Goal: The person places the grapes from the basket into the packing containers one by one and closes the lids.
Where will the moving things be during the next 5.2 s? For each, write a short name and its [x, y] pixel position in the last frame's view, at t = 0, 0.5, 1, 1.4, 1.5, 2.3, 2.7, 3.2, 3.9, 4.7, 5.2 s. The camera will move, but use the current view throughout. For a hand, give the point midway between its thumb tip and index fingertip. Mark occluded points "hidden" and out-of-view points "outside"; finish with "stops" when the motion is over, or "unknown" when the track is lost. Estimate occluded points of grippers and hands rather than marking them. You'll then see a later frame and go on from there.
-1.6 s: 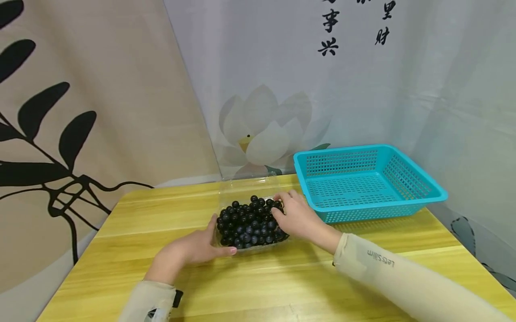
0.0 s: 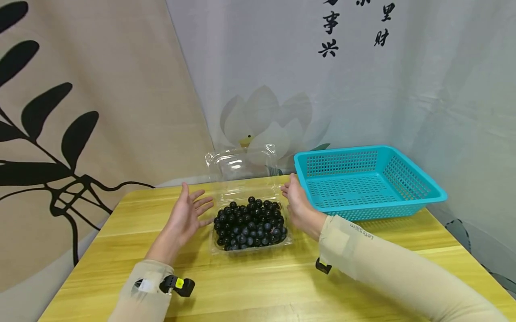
left hand: [190, 186] [190, 185] [188, 189] [194, 205] [196, 209] [207, 231] [209, 235] [209, 236] [211, 251] [211, 253] [213, 248]
right hand: [284, 180] [281, 176] [282, 182] [282, 197] [282, 202] [281, 219] [281, 225] [280, 237] [279, 244] [279, 246] [279, 241]

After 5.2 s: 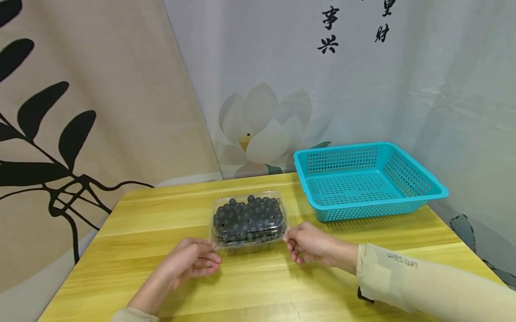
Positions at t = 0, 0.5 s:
clear plastic clamshell container: [248, 221] [250, 207]
bunch of dark grapes: [248, 220] [250, 207]
left hand: [213, 247] [215, 230]
right hand: [280, 239] [277, 222]

